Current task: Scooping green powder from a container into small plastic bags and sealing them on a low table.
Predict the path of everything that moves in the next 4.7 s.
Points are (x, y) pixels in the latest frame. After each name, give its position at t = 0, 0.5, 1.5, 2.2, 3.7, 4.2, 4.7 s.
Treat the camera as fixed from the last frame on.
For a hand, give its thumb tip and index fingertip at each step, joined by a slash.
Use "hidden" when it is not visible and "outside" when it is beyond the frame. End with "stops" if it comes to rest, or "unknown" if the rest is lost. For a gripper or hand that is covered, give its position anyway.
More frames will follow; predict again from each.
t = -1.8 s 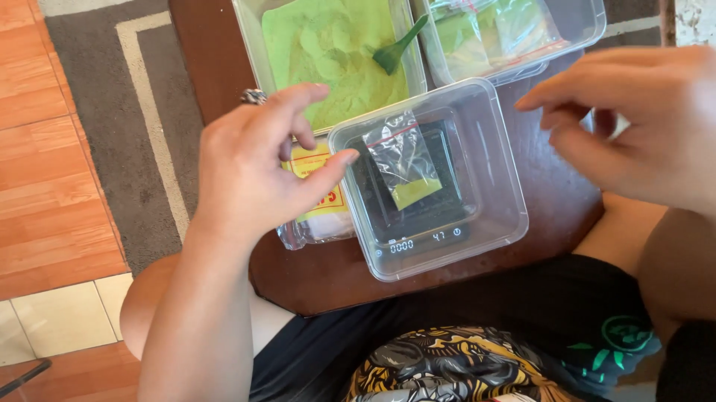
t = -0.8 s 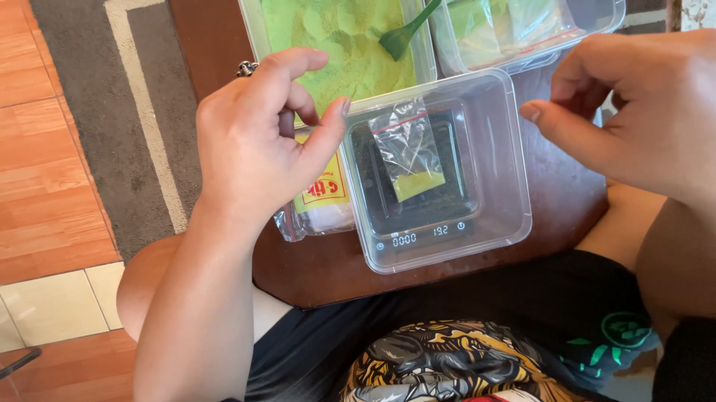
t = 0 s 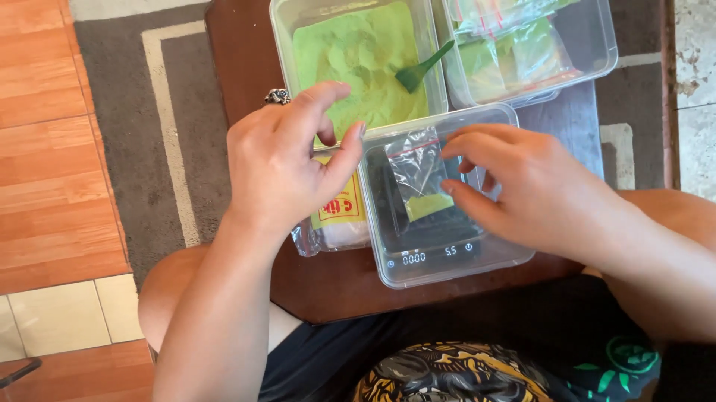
small zip bag of green powder: (418, 175) (416, 182) (435, 198) (433, 201) (449, 172) (460, 158) (470, 162)
left hand: (347, 117)/(344, 86) (356, 126)/(348, 88) (423, 202)/(421, 197) (417, 198)/(418, 195) (397, 170)/(405, 163) (426, 190)/(435, 115) (427, 201)/(429, 132)
right hand: (458, 187)/(452, 157) (448, 204)/(431, 180) (450, 208)/(449, 193) (455, 202)/(453, 189) (500, 172)/(502, 166) (520, 153)/(512, 144) (454, 205)/(445, 181)

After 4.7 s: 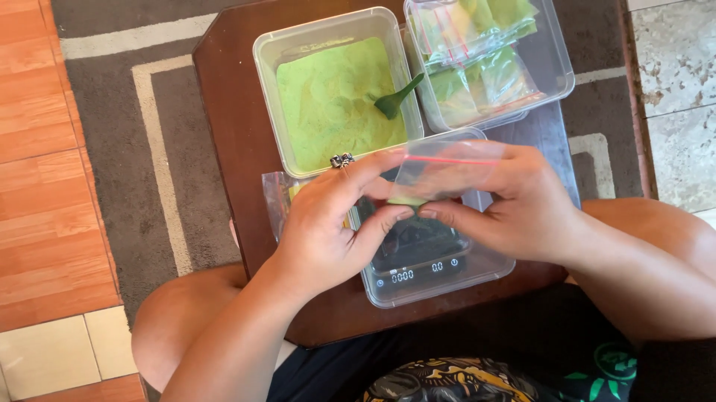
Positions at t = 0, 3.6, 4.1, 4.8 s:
small clear zip bag with red seal: hidden (300, 165) (348, 204) (365, 152)
left hand: (404, 213)/(398, 150) (281, 189)/(272, 179) (322, 203)/(321, 194) (364, 218)/(338, 193)
right hand: (429, 216)/(418, 194) (661, 74)/(654, 39) (386, 221)/(367, 203) (397, 194)/(421, 184)

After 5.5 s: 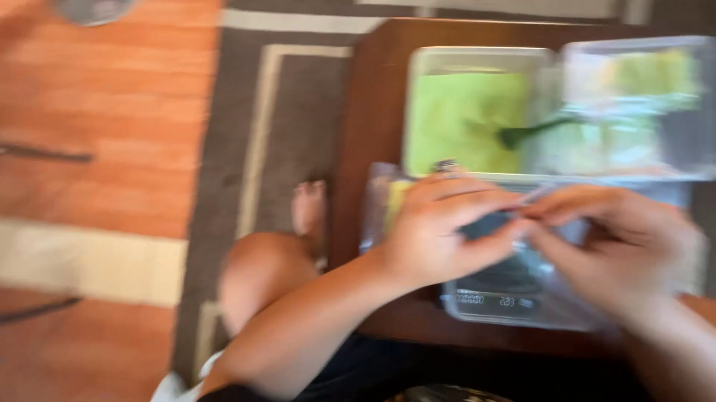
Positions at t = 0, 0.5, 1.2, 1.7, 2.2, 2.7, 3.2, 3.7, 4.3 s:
small clear zip bag with red seal: (526, 203) (535, 207) (514, 226) (459, 139) (449, 113) (448, 119) (441, 123) (441, 120) (457, 124)
green plastic spoon: (530, 132) (530, 132) (530, 132) (530, 132) (535, 142) (547, 115) (563, 112) (543, 126) (567, 113)
left hand: (514, 222)/(517, 200) (502, 211)/(508, 207) (525, 231)/(548, 180) (474, 157)/(485, 103) (459, 129)/(463, 71) (458, 137)/(455, 75) (449, 142)/(447, 82) (450, 141)/(447, 79) (464, 146)/(467, 84)
right hand: (529, 224)/(551, 216) (545, 226)/(585, 233) (537, 235)/(566, 231) (583, 166)/(595, 130) (560, 134)/(556, 122) (577, 110)/(583, 106) (605, 106)/(614, 113) (577, 115)/(588, 133) (618, 98)/(614, 118)

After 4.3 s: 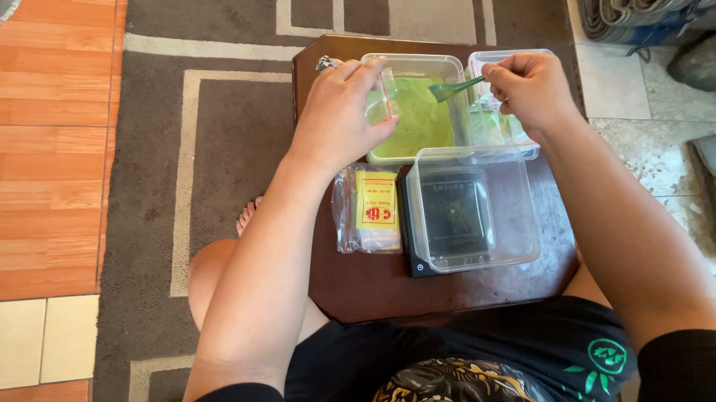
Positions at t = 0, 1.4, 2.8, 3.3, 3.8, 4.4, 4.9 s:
small clear zip bag with red seal: (380, 96) (403, 77) (397, 91) (406, 89) (397, 75) (395, 69) (394, 84)
green plastic spoon: (456, 87) (455, 49) (460, 73) (422, 82) (430, 82) (439, 81) (446, 79)
left hand: (390, 115)/(381, 60) (422, 98)/(407, 43) (405, 110)/(397, 62) (419, 110)/(409, 60) (417, 94)/(399, 43) (412, 93)/(395, 59) (406, 101)/(396, 57)
right hand: (487, 69)/(488, 84) (525, 37)/(523, 54) (498, 48)/(499, 47) (444, 68)/(452, 65) unknown

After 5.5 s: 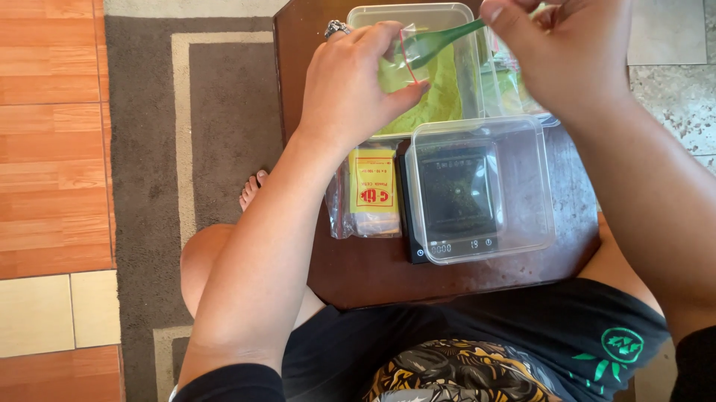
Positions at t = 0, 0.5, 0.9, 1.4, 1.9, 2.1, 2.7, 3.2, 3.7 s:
small clear zip bag with red seal: (401, 59) (385, 39) (389, 45) (393, 54) (396, 57) (395, 61) (392, 45) (373, 22) (383, 27)
green plastic spoon: (442, 38) (468, 11) (435, 63) (470, 38) (472, 30) (458, 32) (421, 32) (455, 20) (457, 36)
left hand: (417, 83)/(398, 32) (407, 66)/(385, 28) (403, 70)/(384, 6) (403, 77)/(386, 16) (407, 80)/(386, 26) (409, 83)/(386, 26) (418, 64)/outside (393, 44)/(380, 18) (406, 52)/(379, 3)
right hand: (492, 13)/(501, 12) outside (456, 41)/(464, 39) (515, 6)/(518, 14) outside outside (451, 26)/(469, 23) outside (485, 13)/(495, 15)

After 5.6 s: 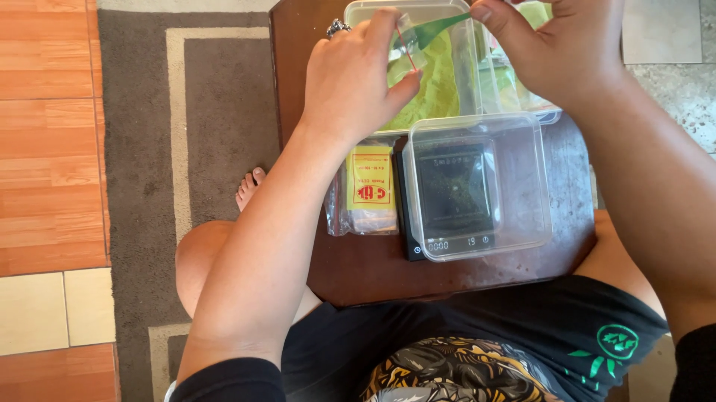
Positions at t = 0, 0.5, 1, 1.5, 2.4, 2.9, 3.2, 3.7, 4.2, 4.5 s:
small clear zip bag with red seal: (403, 49) (398, 45) (393, 44) (389, 44) (393, 50) stops
green plastic spoon: hidden hidden (498, 46) (486, 29) (493, 70) (483, 48) (480, 39) (493, 46) (487, 71) (490, 60)

